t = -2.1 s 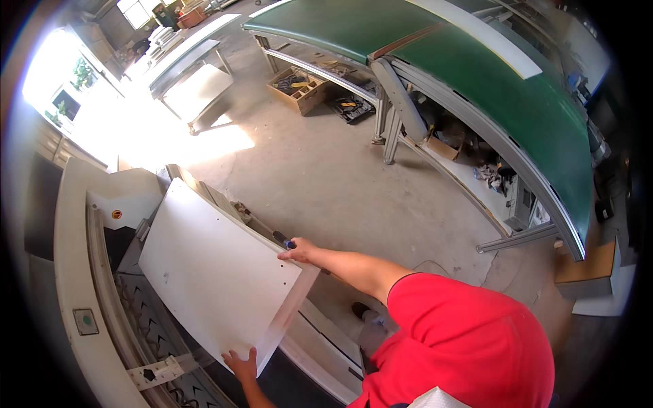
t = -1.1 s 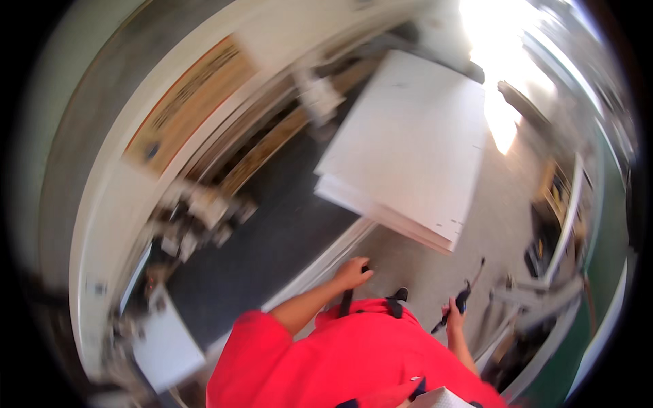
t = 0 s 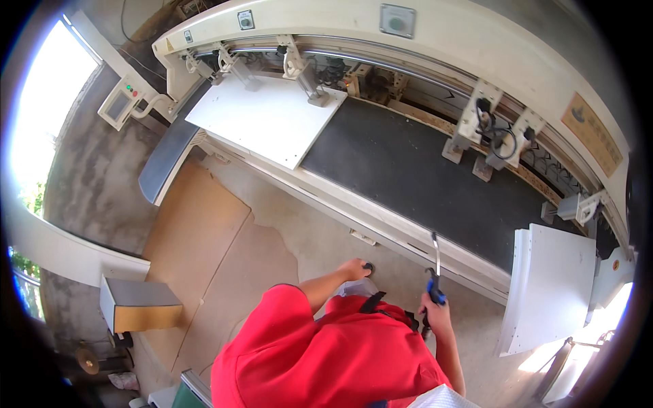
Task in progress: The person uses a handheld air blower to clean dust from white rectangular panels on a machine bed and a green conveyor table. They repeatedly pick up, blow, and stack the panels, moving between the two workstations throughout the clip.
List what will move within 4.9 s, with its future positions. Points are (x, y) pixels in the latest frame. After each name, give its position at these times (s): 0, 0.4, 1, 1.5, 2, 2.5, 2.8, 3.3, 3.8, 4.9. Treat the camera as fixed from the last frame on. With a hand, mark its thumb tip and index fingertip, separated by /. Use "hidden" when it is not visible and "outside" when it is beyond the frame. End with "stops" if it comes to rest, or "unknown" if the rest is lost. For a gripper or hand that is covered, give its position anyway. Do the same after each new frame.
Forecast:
blue and black air blow gun: (435, 290) (420, 215) (350, 208) (299, 181) (258, 159) (252, 157) (237, 186) (165, 221) (149, 190) (163, 337)
left hand: (367, 272)/(362, 267) (301, 266)/(295, 265) (277, 307)/(279, 308) (248, 331)/(253, 335) (265, 328)/(270, 330) (199, 268)/(202, 271) (189, 241)/(191, 242) (160, 244)/(161, 219) (155, 201)/(155, 201) (154, 333)/(161, 332)
right hand: (423, 297)/(421, 303) (409, 217)/(409, 225) (329, 187)/(332, 203) (231, 171)/(243, 187) (252, 154)/(259, 165) (249, 154)/(250, 169) (235, 182)/(232, 196) (159, 221)/(165, 220) (169, 330)/(182, 331) (161, 395)/(167, 396)

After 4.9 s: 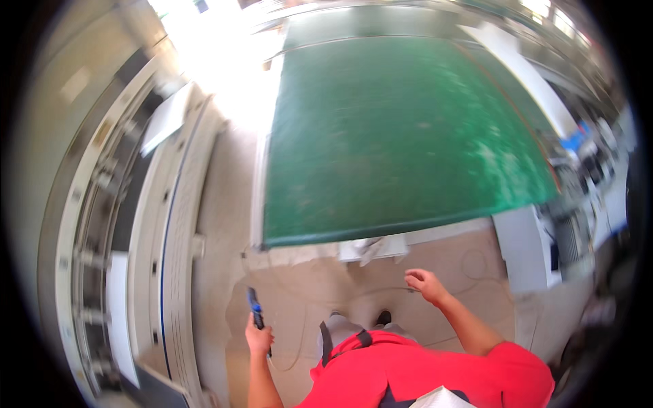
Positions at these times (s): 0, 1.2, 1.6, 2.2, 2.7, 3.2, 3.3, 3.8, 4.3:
blue and black air blow gun: (256, 309) (500, 151) (517, 161) (528, 175) (504, 179) (466, 230) (450, 234) (362, 356) (313, 329)
long white grooved panel: (525, 73) (525, 73) (513, 126) (508, 117) (502, 138) (479, 167) (475, 168) (465, 145) (458, 137)
left hand: (266, 327)/(258, 318) (507, 170)/(504, 174) (520, 173)/(515, 175) (529, 186)/(524, 187) (507, 193)/(502, 194) (473, 239)/(464, 238) (458, 244)/(449, 243) (379, 352)/(369, 352) (331, 331)/(321, 326)

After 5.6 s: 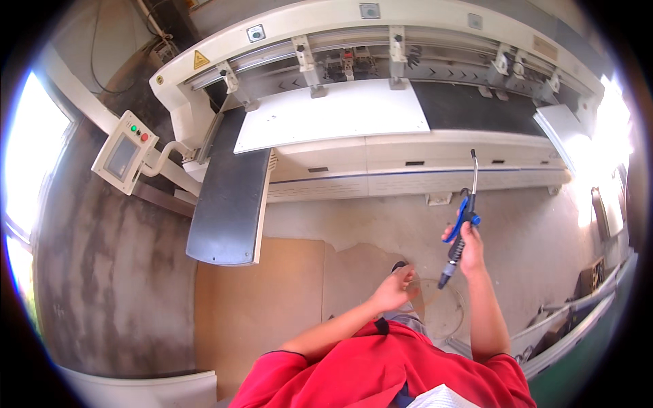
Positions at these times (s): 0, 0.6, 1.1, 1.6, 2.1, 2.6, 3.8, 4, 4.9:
blue and black air blow gun: (466, 216) (401, 132) (367, 122) (296, 109) (300, 110) (306, 112) (324, 139) (375, 143) (406, 230)
white rectangular panel with label: (332, 114) (332, 114) (332, 114) (332, 114) (332, 114) (332, 114) (296, 103) (310, 117) (363, 164)
left hand: (416, 289)/(413, 266) (347, 177)/(337, 162) (304, 149)/(301, 129) (298, 151)/(300, 131) (300, 151)/(298, 132) (301, 150)/(300, 129) (260, 156)/(240, 157) (274, 191)/(254, 190) (340, 257)/(346, 261)
right hand: (466, 222)/(456, 216) (405, 134)/(403, 147) (367, 122)/(366, 136) (295, 109)/(298, 120) (300, 109)/(303, 121) (305, 113)/(308, 125) (326, 142)/(332, 151) (376, 140)/(373, 154) (415, 229)/(402, 242)

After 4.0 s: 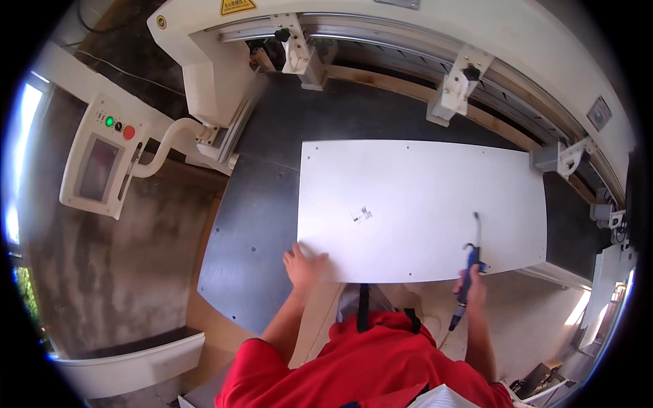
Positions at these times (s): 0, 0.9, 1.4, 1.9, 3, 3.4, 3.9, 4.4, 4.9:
blue and black air blow gun: (472, 263) (440, 352) (453, 374) (491, 345) (526, 271) (523, 245) (562, 227) (592, 177) (527, 291)
white rectangular panel with label: (423, 209) (444, 270) (447, 301) (386, 286) (414, 184) (412, 164) (421, 163) (421, 155) (421, 155)
left hand: (324, 257)/(296, 243) (371, 349)/(374, 349) (328, 334)/(326, 323) (363, 389)/(364, 385) (389, 256)/(406, 220) (388, 221)/(401, 184) (397, 219)/(415, 183) (393, 217)/(412, 180) (391, 214)/(411, 178)
right hand: (477, 264)/(463, 274) (447, 356)/(431, 358) (461, 373)/(455, 367) (492, 348)/(483, 340) (534, 260)/(525, 263) (528, 238)/(519, 241) (563, 224)/(549, 227) (588, 186)/(578, 209) (531, 293)/(514, 297)

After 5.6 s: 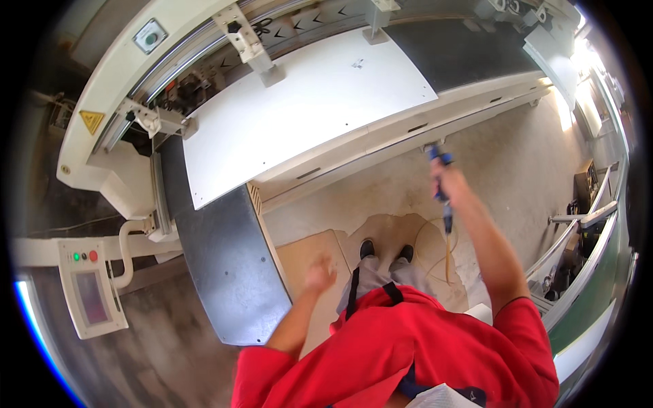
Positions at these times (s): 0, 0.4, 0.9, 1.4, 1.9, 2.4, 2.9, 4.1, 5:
blue and black air blow gun: (440, 163) (346, 196) (349, 158) (527, 257) (487, 288) (545, 300) (550, 295) (473, 319) (236, 201)
left hand: (334, 269)/(327, 254) (343, 299)/(337, 296) (344, 293)/(338, 287) (382, 264)/(381, 252) (478, 388)/(492, 378) (517, 387)/(522, 384) (525, 356)/(541, 348) (462, 312)/(491, 300) (247, 199)/(250, 204)
right hand: (430, 168)/(433, 181) (347, 199)/(357, 207) (348, 165)/(360, 175) (529, 248)/(518, 254) (486, 288)/(475, 296) (548, 297)/(536, 297) (554, 290)/(542, 289) (536, 221)/(530, 224) (490, 275)/(488, 280)

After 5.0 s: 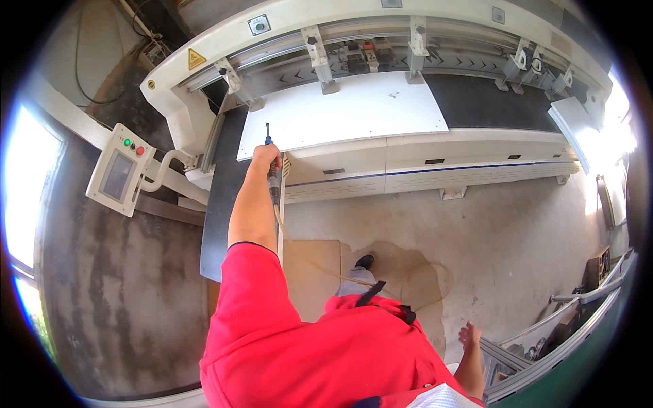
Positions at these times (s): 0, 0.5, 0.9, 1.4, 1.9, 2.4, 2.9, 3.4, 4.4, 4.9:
blue and black air blow gun: (269, 151) (323, 121) (271, 106) (273, 118) (245, 160) (254, 170) (269, 177) (243, 180) (400, 148) (494, 201)
left hand: (278, 153)/(279, 157) (323, 130)/(321, 131) (281, 114)/(279, 116) (278, 123)/(277, 125) (253, 166)/(252, 168) (263, 173)/(261, 175) (266, 182)/(264, 185) (254, 190)/(253, 191) (404, 159)/(401, 158) (496, 215)/(492, 213)
right hand: (469, 321)/(466, 326) (451, 264)/(448, 267) (424, 233)/(424, 235) (437, 237)/(436, 240) (431, 234)/(430, 238) (426, 232)/(425, 234) (431, 239)/(429, 242) (425, 229)/(424, 232) (398, 189)/(394, 185) (470, 238)/(463, 232)

